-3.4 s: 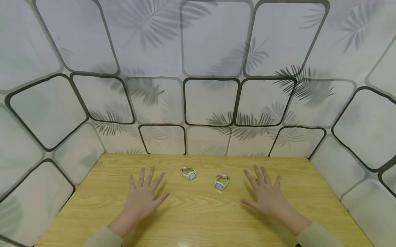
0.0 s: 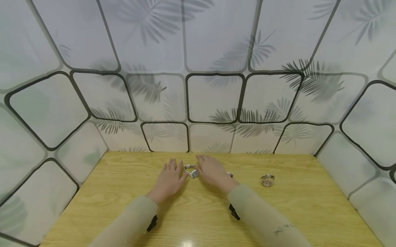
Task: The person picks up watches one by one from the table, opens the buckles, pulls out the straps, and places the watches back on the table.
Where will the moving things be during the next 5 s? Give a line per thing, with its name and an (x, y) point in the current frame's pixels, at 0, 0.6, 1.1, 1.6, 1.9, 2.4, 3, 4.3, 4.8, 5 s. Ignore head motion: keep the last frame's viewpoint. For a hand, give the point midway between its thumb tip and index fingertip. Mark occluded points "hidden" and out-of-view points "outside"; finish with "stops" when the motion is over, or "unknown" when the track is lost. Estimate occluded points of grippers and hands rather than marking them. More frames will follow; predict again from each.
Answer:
white strap watch: (191, 172) (191, 172) (191, 172) (191, 172) (191, 172) (192, 172) (192, 172) (197, 172) (201, 173) (203, 173)
left hand: (185, 167) (186, 168) (187, 169) (189, 170) (189, 170) (189, 170) (190, 172) (192, 168) (197, 169) (198, 168)
right hand: (196, 161) (194, 163) (193, 166) (194, 167) (194, 167) (194, 167) (194, 168) (198, 168) (204, 168) (206, 169)

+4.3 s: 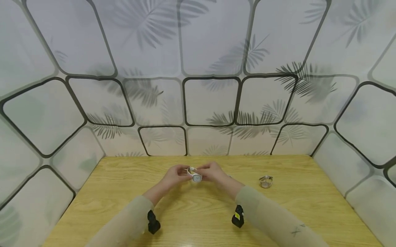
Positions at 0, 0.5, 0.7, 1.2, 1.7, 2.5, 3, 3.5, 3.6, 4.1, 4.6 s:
white strap watch: (195, 175) (199, 176) (202, 176) (205, 181) (207, 182) (208, 186) (209, 187) (209, 189) stops
left hand: (190, 172) (195, 172) (197, 171) (200, 175) (203, 178) (203, 180) (203, 183) (203, 185) (203, 185) (205, 184) (206, 185)
right hand: (196, 171) (202, 171) (204, 172) (208, 177) (208, 181) stops

